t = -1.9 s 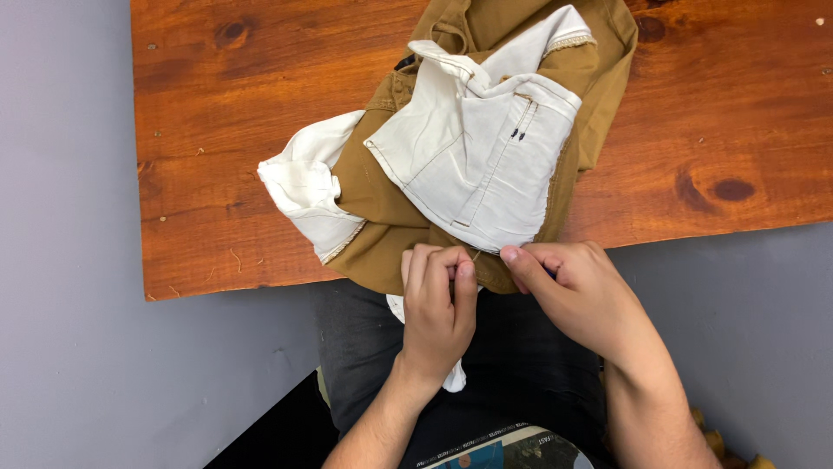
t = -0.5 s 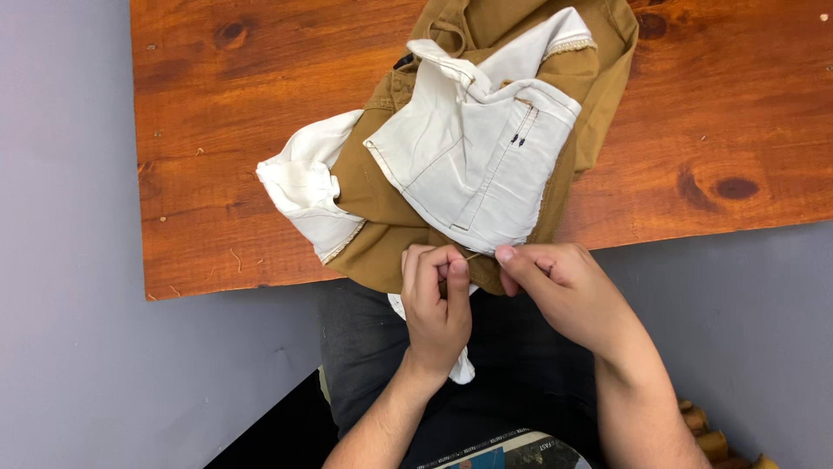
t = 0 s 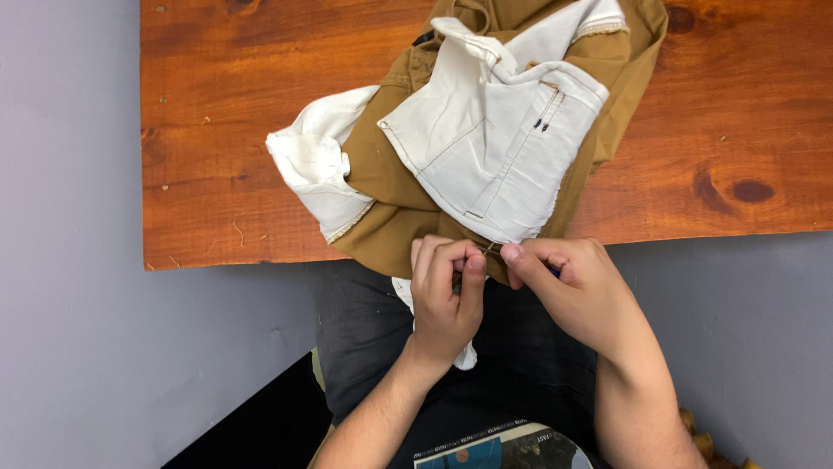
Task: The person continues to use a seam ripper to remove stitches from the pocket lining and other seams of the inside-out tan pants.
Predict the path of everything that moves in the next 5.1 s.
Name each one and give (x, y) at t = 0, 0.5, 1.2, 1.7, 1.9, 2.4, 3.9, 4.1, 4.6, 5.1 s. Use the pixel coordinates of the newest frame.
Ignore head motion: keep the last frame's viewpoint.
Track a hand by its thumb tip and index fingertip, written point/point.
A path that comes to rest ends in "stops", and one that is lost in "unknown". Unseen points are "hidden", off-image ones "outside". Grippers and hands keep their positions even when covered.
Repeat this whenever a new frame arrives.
blue-handled thread snips: (553, 270) hidden hidden hidden hidden hidden hidden hidden (559, 271) (602, 299)
left hand: (478, 252)/(478, 262) (474, 245)/(477, 255) (478, 243)/(478, 252) (477, 241)/(478, 251) (477, 242)/(478, 250) (475, 246)/(473, 257) (465, 246)/(468, 258) (478, 256)/(477, 266) (491, 256)/(489, 247) (520, 244)/(494, 255)
right hand: (505, 246)/(512, 290) (510, 232)/(513, 284) (505, 230)/(512, 281) (500, 230)/(515, 281) (502, 233)/(518, 284) (500, 229)/(514, 280) (510, 240)/(518, 297) (513, 243)/(523, 299) (517, 241)/(529, 295) (550, 274)/(583, 324)

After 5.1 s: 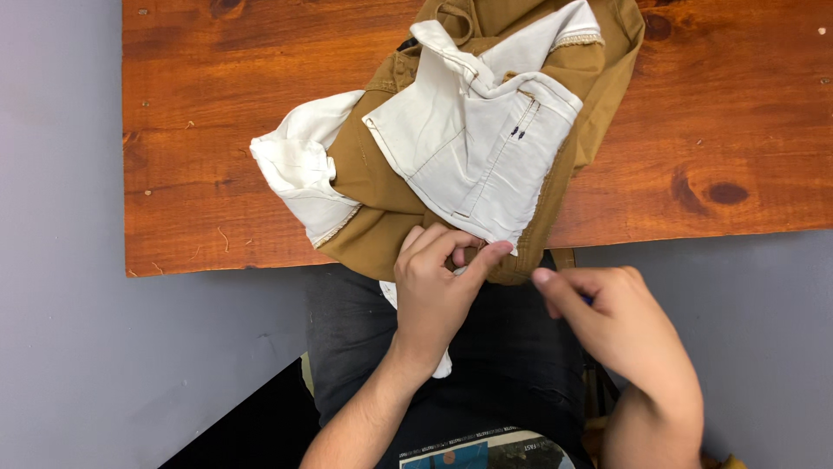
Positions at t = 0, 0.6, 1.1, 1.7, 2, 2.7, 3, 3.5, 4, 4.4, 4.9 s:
blue-handled thread snips: (587, 298) (558, 281) (544, 277) (538, 275) (535, 274) (527, 275) (526, 274) (525, 273) (524, 274) (572, 262) (609, 267)
left hand: (507, 245)/(481, 256) (474, 246)/(473, 242) (473, 250)/(471, 253) (470, 249)/(467, 256) (470, 249)/(467, 256) (466, 249)/(463, 258) (467, 249)/(464, 258) (466, 248)/(467, 255) (461, 249)/(463, 257) (315, 305)/(340, 315) (405, 295)/(396, 297)
right hand: (536, 275)/(569, 323) (513, 253)/(538, 305) (502, 248)/(522, 302) (498, 250)/(541, 289) (496, 248)/(540, 289) (488, 251)/(523, 295) (486, 251)/(498, 290) (485, 249)/(527, 290) (484, 248)/(517, 295) (595, 251)/(578, 291) (554, 276)/(585, 270)

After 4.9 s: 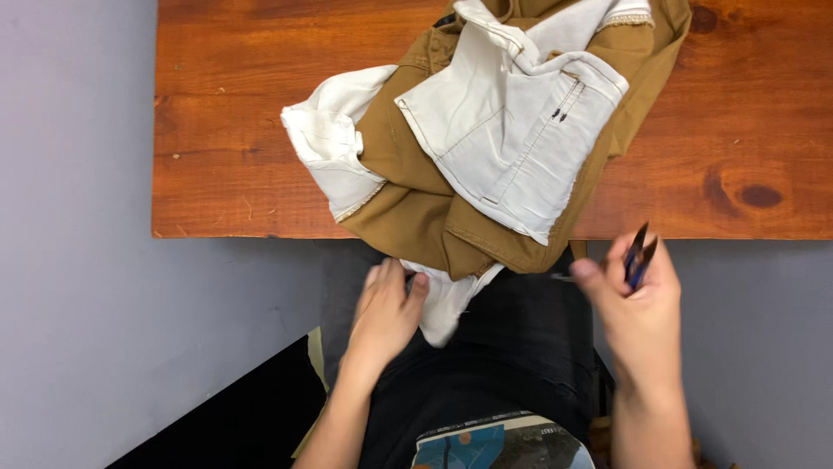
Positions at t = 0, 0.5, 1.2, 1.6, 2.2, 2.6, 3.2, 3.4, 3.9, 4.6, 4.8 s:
inside-out tan pants: (489, 120) (500, 112) (504, 91) (503, 98) (513, 102) (517, 104) (512, 99) (514, 100) (505, 103) (490, 123) (488, 120)
blue-handled thread snips: (638, 258) (562, 269) (589, 194) (583, 239) (529, 258) (568, 190) (568, 167) (560, 178) (548, 272) (503, 296) (452, 250)
left hand: (424, 274)/(414, 276) (417, 228)/(404, 251) (484, 141)/(465, 171) (474, 147)/(481, 154) (430, 249)/(423, 216) (350, 106)/(373, 104) (395, 160)/(349, 87) (492, 189)/(488, 108) (439, 262)/(424, 254) (425, 247)/(439, 258) (419, 253)/(429, 247)
right hand: (578, 264)/(612, 260) (515, 250)/(529, 281) (542, 185)/(551, 204) (522, 238)/(554, 260) (485, 258)/(462, 218) (523, 181)/(523, 175) (517, 158)/(570, 203) (512, 163)/(567, 210) (508, 244)/(495, 235) (496, 245)/(477, 230) (483, 228)/(472, 229)

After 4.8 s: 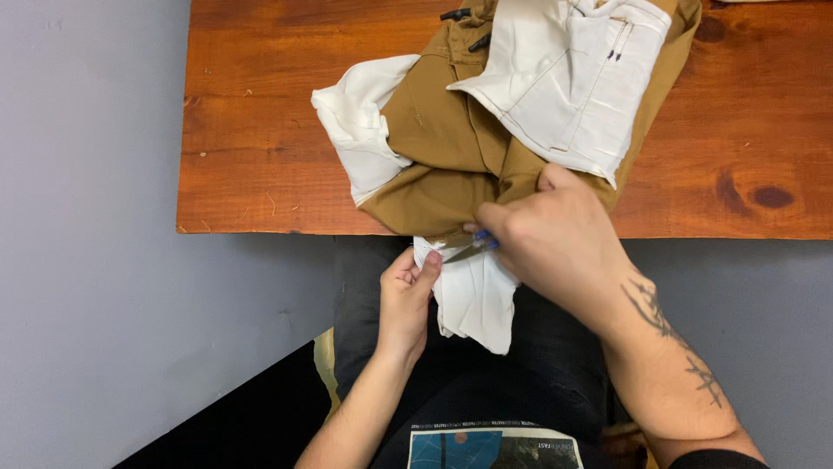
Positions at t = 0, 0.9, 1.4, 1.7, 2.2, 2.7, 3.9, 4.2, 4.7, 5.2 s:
inside-out tan pants: (505, 122) (505, 118) (504, 117) (499, 118) (496, 118) (495, 119) (524, 115) (535, 102) (530, 120) (505, 118)
blue-handled thread snips: (474, 245) (527, 199) (515, 273) (497, 263) (473, 259) (471, 259) (683, 235) (643, 157) (608, 216) (607, 201)
left hand: (436, 251)/(445, 246) (473, 221)/(471, 217) (444, 241)/(448, 240) (441, 246)/(444, 242) (444, 258)/(444, 255) (437, 270)/(441, 271) (521, 273)/(509, 251) (552, 209)/(570, 156) (545, 131)/(526, 45) (503, 126)/(499, 95)
right hand: (504, 223)/(494, 224) (496, 202)/(508, 222) (519, 295)/(526, 273) (493, 276)/(531, 268) (470, 271)/(500, 262) (476, 274)/(494, 266) (638, 226)/(644, 244) (602, 162)/(622, 186) (566, 217)/(595, 241) (575, 201)/(602, 232)

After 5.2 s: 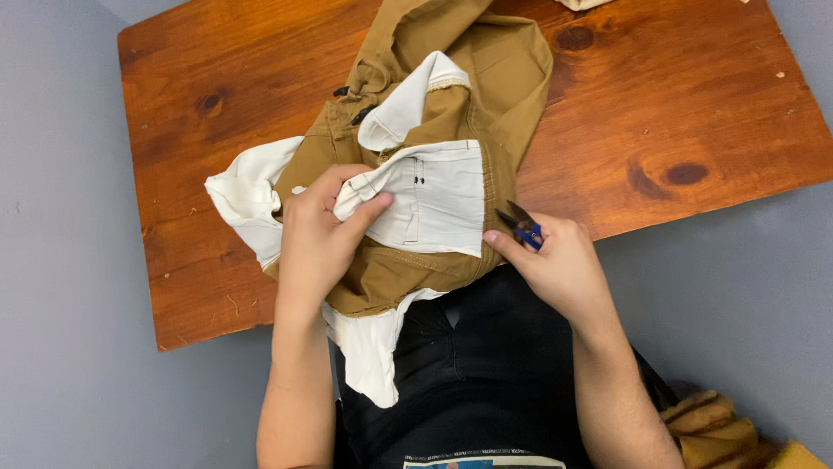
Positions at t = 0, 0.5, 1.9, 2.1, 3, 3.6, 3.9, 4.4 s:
inside-out tan pants: (397, 185) (385, 180) (383, 176) (379, 184) (413, 178) (402, 180) stops
blue-handled thread snips: (522, 227) (525, 241) (688, 253) (634, 222) (699, 169) (576, 319) (599, 320) (615, 309)
left hand: (391, 197)/(378, 173) (373, 231)/(384, 219) (326, 203)/(341, 188) (487, 320)/(498, 297) (463, 282)/(457, 243) (457, 256)/(450, 251) (389, 323)/(392, 313) (286, 332)/(280, 319)
right hand: (494, 233)/(525, 257) (461, 221)/(529, 179) (638, 231)/(617, 260) (590, 207)/(566, 245) (665, 156)/(654, 173) (524, 290)/(536, 318) (553, 286)/(549, 317) (571, 277)/(566, 296)

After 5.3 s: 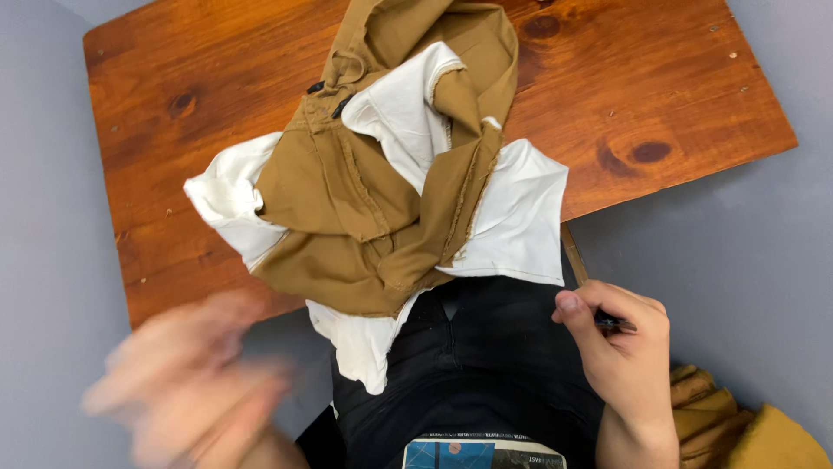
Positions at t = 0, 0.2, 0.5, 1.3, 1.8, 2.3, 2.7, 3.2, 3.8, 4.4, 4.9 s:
inside-out tan pants: (388, 172) (388, 172) (387, 165) (395, 169) (392, 170) (381, 162) (376, 161) (373, 161) (369, 163) stops
blue-handled thread snips: (609, 322) (616, 320) (546, 308) (554, 297) (469, 257) (445, 255) (435, 256) (435, 258) (433, 263) (430, 260) (437, 256)
left hand: (288, 382)/(222, 347) (312, 360)/(304, 308) (404, 328)/(407, 307) (444, 262)/(443, 256) (433, 260)/(441, 258) (420, 260)/(423, 257) (417, 259)/(418, 259) (416, 260)/(420, 258) (412, 258)/(419, 257) (409, 258)/(420, 258) (374, 288)/(384, 280)
right hand: (563, 291)/(560, 327) (568, 291)/(569, 323) (500, 271)/(510, 258) (534, 310)/(526, 274) (480, 263)/(524, 260) (455, 262)/(490, 257) (472, 236)/(478, 259) (484, 234)/(485, 261) (454, 262)/(480, 263) (481, 229)/(484, 261) (475, 257)/(495, 256)

